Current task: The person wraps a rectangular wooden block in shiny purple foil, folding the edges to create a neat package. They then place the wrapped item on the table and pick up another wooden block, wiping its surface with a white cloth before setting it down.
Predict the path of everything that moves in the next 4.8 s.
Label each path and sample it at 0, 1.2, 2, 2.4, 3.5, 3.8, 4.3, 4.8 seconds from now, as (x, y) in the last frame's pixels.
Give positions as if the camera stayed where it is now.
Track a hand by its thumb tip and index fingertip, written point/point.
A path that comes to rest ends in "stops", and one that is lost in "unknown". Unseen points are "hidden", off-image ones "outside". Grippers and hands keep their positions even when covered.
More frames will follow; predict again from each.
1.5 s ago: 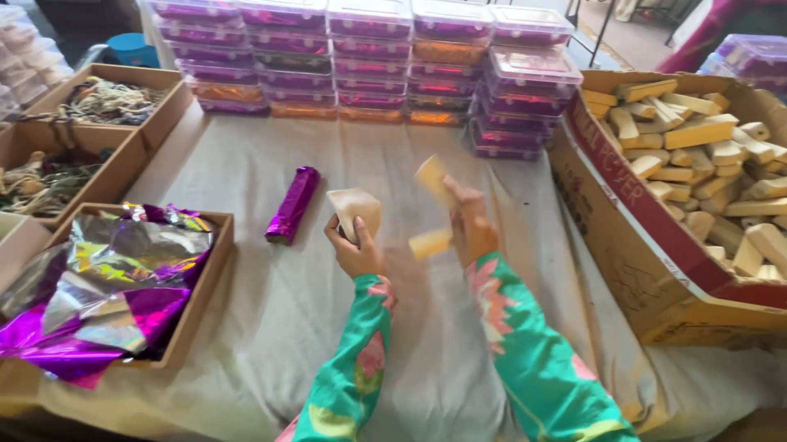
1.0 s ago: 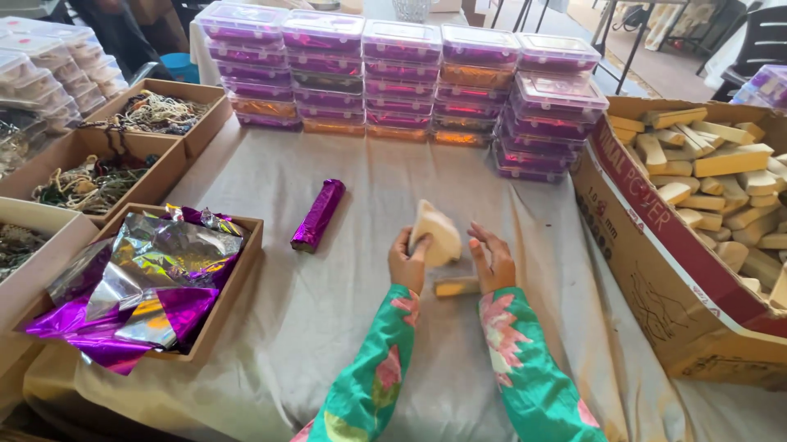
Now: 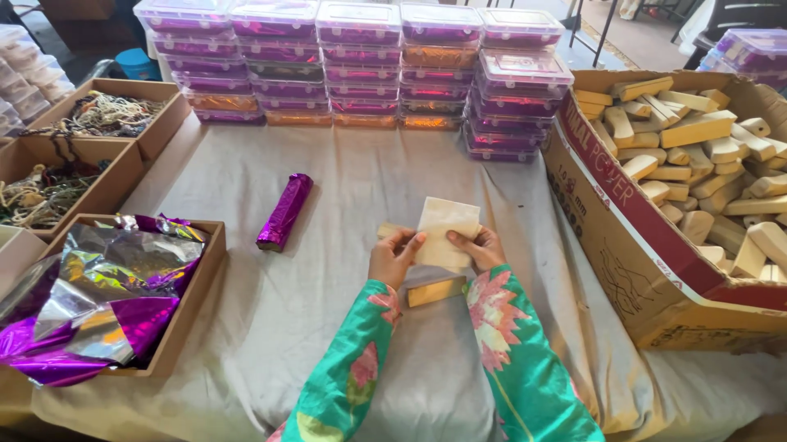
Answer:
white cloth: (445, 233) (458, 229) (434, 243) (444, 243) (459, 248) (425, 252) stops
rectangular wooden block: (435, 291) (429, 244) (430, 233) (434, 238) (432, 245) (445, 240) stops
left hand: (423, 238)/(420, 242) (427, 257)/(420, 238) (412, 257)/(413, 235) (439, 262)/(425, 239) (427, 262)/(421, 236) (422, 262)/(408, 222) stops
right hand: (452, 233)/(451, 224) (470, 238)/(464, 220) (441, 250)/(429, 236) (450, 251)/(441, 234) (455, 252)/(448, 230) (442, 260)/(429, 240) (443, 260)/(430, 242) (436, 259)/(423, 245)

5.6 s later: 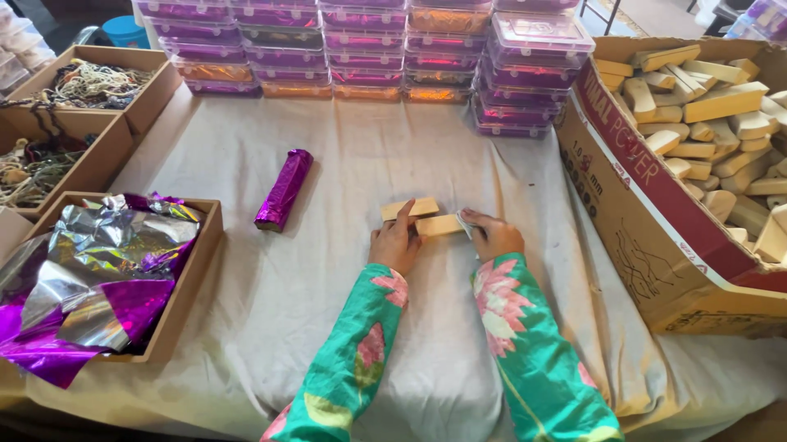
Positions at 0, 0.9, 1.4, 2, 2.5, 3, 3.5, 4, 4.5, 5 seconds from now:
right hand: (475, 227)/(464, 214) (470, 228)/(460, 211) (463, 230)/(452, 215) (469, 227)/(460, 210) (472, 224)/(462, 208) (473, 230)/(461, 212) (474, 228)/(463, 210) (460, 234)/(447, 214) (476, 231)/(463, 212) (478, 231)/(467, 213)

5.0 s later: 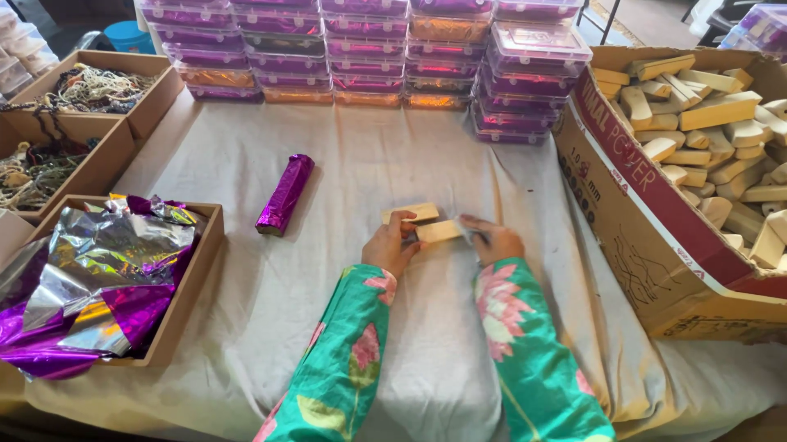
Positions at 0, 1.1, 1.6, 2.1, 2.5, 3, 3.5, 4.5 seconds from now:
white cloth: (466, 232) (443, 235) (429, 236) (426, 236) (449, 231) (440, 234) (427, 236) (423, 235)
right hand: (475, 236)/(464, 219) (451, 241)/(441, 229) (440, 245)/(431, 235) (436, 249)/(426, 238) (459, 240)/(449, 226) (452, 242)/(440, 229) (443, 247)/(431, 232) (437, 240)/(428, 224)

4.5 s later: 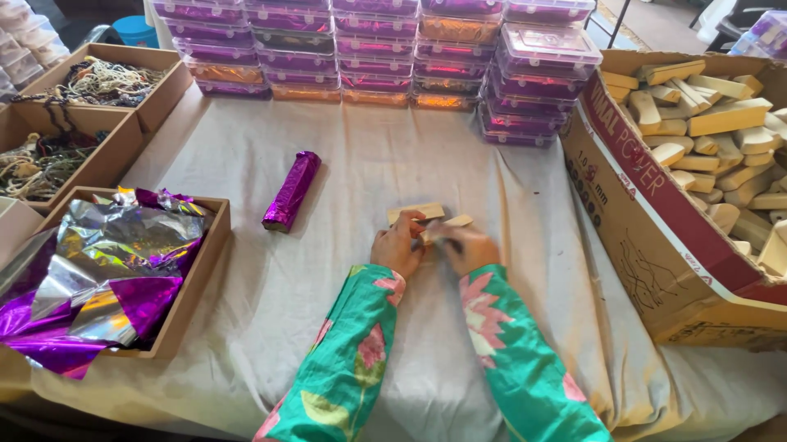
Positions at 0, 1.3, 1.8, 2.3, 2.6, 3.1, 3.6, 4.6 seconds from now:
white cloth: (430, 236) (427, 239) (428, 238) (432, 235) (454, 228) (429, 227) (453, 222) (455, 225)
rectangular wooden block: (454, 223) (451, 227) (454, 227) (455, 224) (435, 233) (455, 218) (435, 228) (432, 230)
left hand: (423, 249)/(420, 219) (418, 247)/(416, 205) (421, 246)/(418, 206) (422, 246)/(419, 206) (421, 247)/(419, 207) (424, 237)/(420, 198) (420, 237)/(416, 203) (418, 243)/(413, 205)
right hand: (444, 241)/(436, 225) (436, 247)/(425, 233) (441, 246)/(427, 229) (446, 243)/(432, 226) (461, 235)/(452, 217) (441, 239)/(427, 223) (464, 229)/(455, 213) (465, 231)/(454, 213)

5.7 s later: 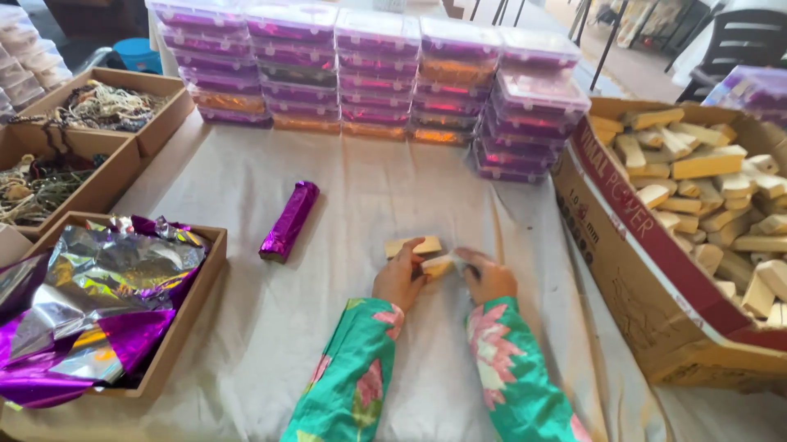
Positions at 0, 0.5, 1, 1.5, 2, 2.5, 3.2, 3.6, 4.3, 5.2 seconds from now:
white cloth: (459, 262) (426, 271) (424, 273) (430, 264) (446, 264) (437, 265) (431, 266) (453, 263) (429, 269) (425, 268)
rectangular wooden block: (437, 266) (451, 261) (450, 264) (448, 253) (432, 266) (435, 266) (446, 263) (433, 267) (453, 266) (444, 260)
left hand: (429, 278)/(421, 240) (427, 281)/(418, 242) (425, 281)/(414, 243) (418, 276)/(412, 238) (416, 276)/(415, 235) (422, 278)/(415, 241) (417, 278)/(405, 236) (421, 278)/(405, 235) (421, 281)/(419, 257) (413, 274)/(416, 254)
right hand: (465, 271)/(455, 252) (439, 279)/(426, 261) (439, 281)/(423, 262) (445, 276)/(432, 259) (454, 272)/(443, 255) (450, 278)/(438, 259) (443, 277)/(431, 259) (457, 275)/(447, 257) (436, 279)/(428, 259) (444, 278)/(436, 259)

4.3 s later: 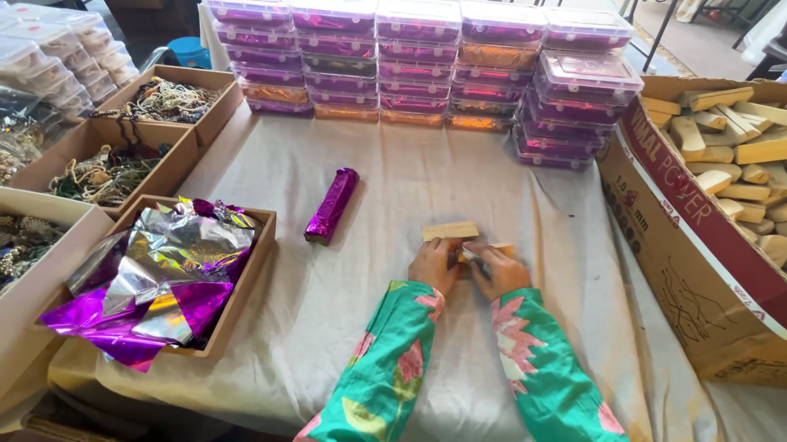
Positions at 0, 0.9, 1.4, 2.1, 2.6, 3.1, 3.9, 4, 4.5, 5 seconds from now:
white cloth: (469, 253) (464, 252) (493, 247) (487, 249) (469, 256) (476, 257) (470, 255) (470, 256) (470, 254) (482, 251)
rectangular wooden block: (493, 252) (484, 245) (472, 248) (481, 250) (491, 247) (497, 253) (501, 253) (499, 249) (501, 249) (470, 259)
left hand: (460, 265)/(458, 242) (452, 258)/(456, 238) (467, 260)/(458, 243) (477, 264)/(464, 246) (470, 270)/(458, 237) stops
right hand: (475, 263)/(468, 243) (483, 263)/(475, 244) (498, 258)/(489, 238) (495, 259)/(487, 240) (479, 266)/(469, 250) (489, 268)/(478, 252) (478, 266)/(468, 256) (482, 265)/(472, 255) (472, 263)/(466, 257) (489, 261)/(480, 252)

